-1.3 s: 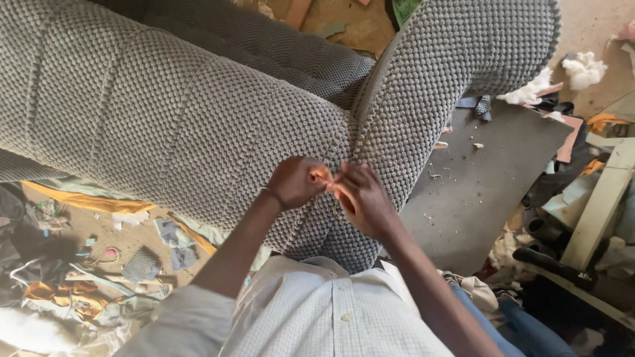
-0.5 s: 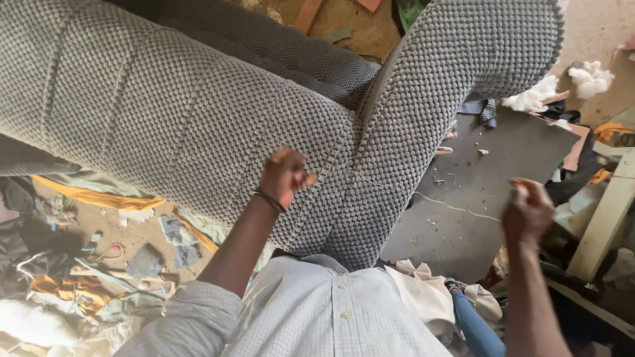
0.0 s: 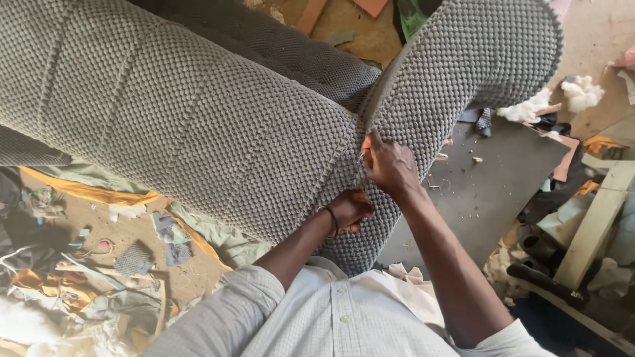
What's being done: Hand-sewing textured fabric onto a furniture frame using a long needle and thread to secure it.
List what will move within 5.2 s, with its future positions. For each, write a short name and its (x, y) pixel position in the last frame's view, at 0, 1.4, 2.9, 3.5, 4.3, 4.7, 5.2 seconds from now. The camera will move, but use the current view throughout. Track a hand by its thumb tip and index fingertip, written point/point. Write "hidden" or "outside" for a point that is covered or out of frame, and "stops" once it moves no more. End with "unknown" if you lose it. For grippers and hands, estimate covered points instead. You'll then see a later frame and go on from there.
long metal sewing needle: (362, 155) (362, 151) (366, 154) (361, 150) (412, 167) (478, 197) (360, 157)
pale yellow thread: (360, 177) (359, 173) (368, 194) (366, 190) (365, 168) (396, 206) (337, 188)
left hand: (373, 211)/(368, 198) (386, 205)/(376, 202) (354, 208)/(345, 193) (346, 185)/(342, 169) (394, 228)/(388, 213) (287, 150)/(272, 159) (310, 218)/(301, 222)
right hand: (366, 159)/(368, 149) (368, 148)/(369, 144) (370, 156)/(371, 154) (367, 152)/(371, 146) (416, 179)/(409, 180) (487, 199)/(481, 197) (365, 158)/(365, 156)

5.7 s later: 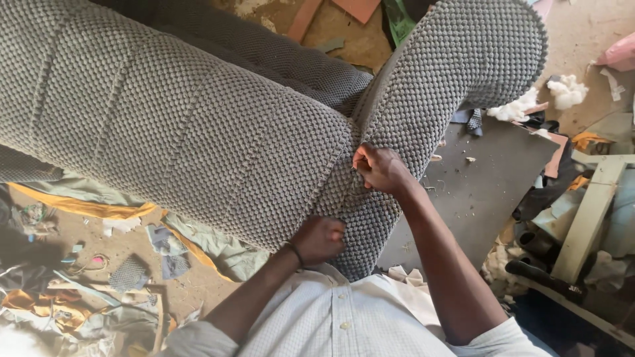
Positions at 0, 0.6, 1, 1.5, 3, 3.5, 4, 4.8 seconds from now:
long metal sewing needle: (355, 165) (351, 165) (346, 158) (382, 176) (358, 179) (358, 176) (352, 176) (402, 168)
pale yellow thread: (346, 196) (359, 200) (354, 198) hidden (354, 200) (366, 204) (364, 205) (386, 206)
left hand: (338, 246)/(339, 242) (346, 193)/(339, 182) (348, 184)/(343, 180) (385, 226)/(380, 203) (362, 242)/(358, 241) (403, 269)/(400, 247) (341, 215)/(340, 194) (378, 216)/(382, 203)
right hand: (360, 165)/(357, 163) (365, 169)/(357, 166) (356, 159)/(354, 157) (395, 180)/(380, 181) (359, 178)/(362, 176) (363, 178)/(361, 174) (356, 175)/(354, 174) (418, 169)/(408, 178)

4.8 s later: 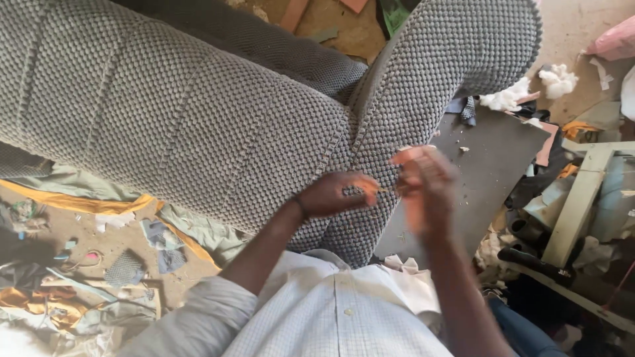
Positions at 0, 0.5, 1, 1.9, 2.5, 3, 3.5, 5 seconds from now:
long metal sewing needle: (399, 151) (434, 180) (351, 170) (350, 169) (353, 170) (352, 169) (349, 172) (339, 168)
pale yellow thread: (383, 189) (331, 181) (329, 197) (344, 193) (355, 208) (357, 210) (365, 210) (366, 211)
left hand: (376, 200)/(379, 188) (287, 177)/(282, 184) (301, 214)/(294, 219) (363, 231)/(358, 228) (337, 202)/(334, 187) (338, 202)/(334, 188) (337, 203)/(331, 189) (337, 199)/(333, 183)
right hand: (415, 152)/(405, 160) (452, 180)/(445, 179) (355, 165)/(354, 163) (352, 162)/(354, 159) (355, 167)/(351, 165) (354, 167)/(350, 166) (353, 177)/(352, 169) (342, 169)/(349, 169)

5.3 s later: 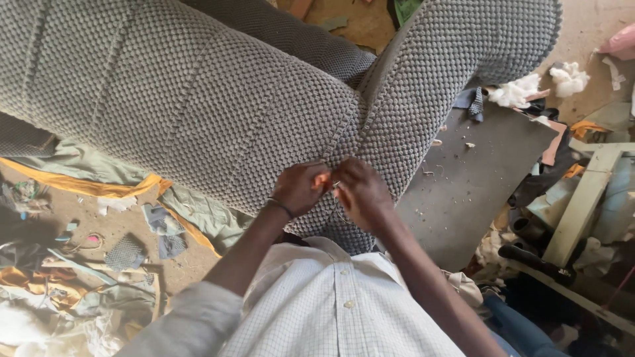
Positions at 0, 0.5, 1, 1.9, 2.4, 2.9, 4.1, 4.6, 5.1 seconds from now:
long metal sewing needle: (334, 184) (483, 142) (418, 160) (358, 158) (359, 163) stops
pale yellow thread: (370, 193) (369, 188) (367, 183) (354, 178) (354, 178) (353, 179) (357, 201) (358, 202) (364, 205)
left hand: (327, 180)/(325, 186) (381, 204)/(367, 208) (340, 208)/(334, 206) (350, 205)/(351, 211) (351, 208)/(349, 209) (352, 208)/(348, 208) (344, 188)/(337, 178) (343, 188)/(340, 177) (351, 192)/(340, 175)
right hand: (338, 189)/(331, 183) (501, 154)/(489, 150) (425, 167)/(419, 157) (359, 158)/(361, 156) (361, 159)/(362, 158) (359, 164)/(359, 162) (361, 171)/(359, 161) (357, 155)/(358, 153) (360, 160)/(362, 155)

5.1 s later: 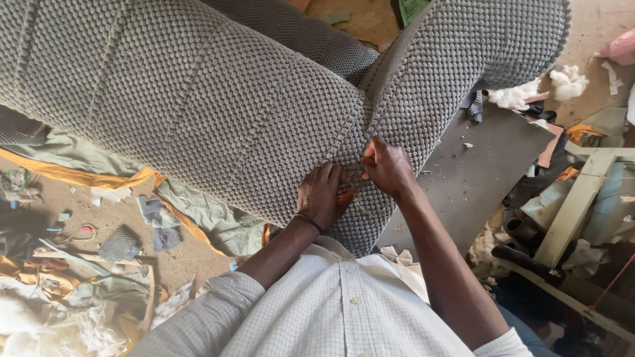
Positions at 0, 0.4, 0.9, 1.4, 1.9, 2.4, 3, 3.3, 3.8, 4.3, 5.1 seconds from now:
long metal sewing needle: (360, 167) (363, 164) (363, 163) (364, 162) (356, 163) (359, 166) (360, 169) (354, 172) (359, 160) (389, 158) (358, 174)
pale yellow thread: (365, 208) (364, 208) (364, 207) (368, 210) (364, 209) (367, 209) (366, 206) (366, 206) (362, 204) (372, 205) (341, 193)
left hand: (353, 195)/(343, 178) (353, 195)/(342, 180) (353, 194)/(342, 179) (354, 195)/(344, 178) (354, 197)/(342, 180) (351, 194)/(342, 179) (354, 196)/(342, 179) (356, 199)/(343, 178) (342, 190)/(339, 189) (375, 189)/(377, 190) (324, 215)/(315, 219)
right hand: (363, 163)/(365, 158) (365, 166)/(365, 160) (365, 161)/(365, 157) (363, 165)/(365, 160) (360, 166)/(360, 161) (361, 174)/(362, 166) (364, 175)/(365, 171) (358, 176)/(361, 171) (358, 163)/(362, 157) (401, 158)/(385, 164) (360, 173)/(359, 171)

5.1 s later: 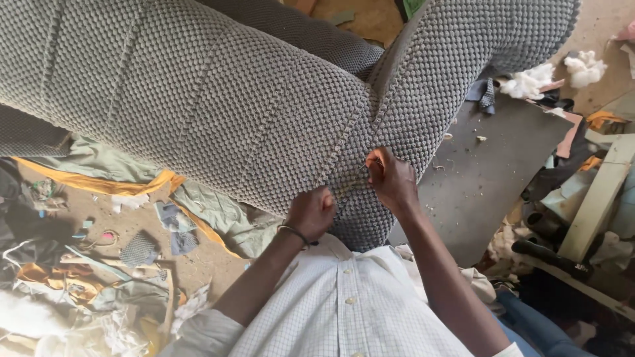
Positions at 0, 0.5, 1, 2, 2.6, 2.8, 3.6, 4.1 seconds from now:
long metal sewing needle: (366, 165) (366, 165) (366, 162) (361, 170) (356, 177) (344, 195) (424, 194) (363, 176)
pale yellow thread: (349, 184) (345, 185) (347, 184) (351, 186) hidden hidden (377, 209) (357, 194)
left hand: (333, 207)/(325, 211) (341, 204)/(329, 215) (344, 202)/(334, 210) (348, 200)/(342, 203) (350, 195)/(347, 182) (343, 198)/(347, 191) (340, 215)/(336, 220) (356, 220)/(355, 225)
right hand: (368, 163)/(367, 161) (370, 165)/(368, 163) (372, 162)/(369, 162) (364, 172)/(365, 170) (366, 163)/(362, 152) (341, 198)/(342, 196) (440, 194)/(434, 189) (366, 172)/(369, 172)

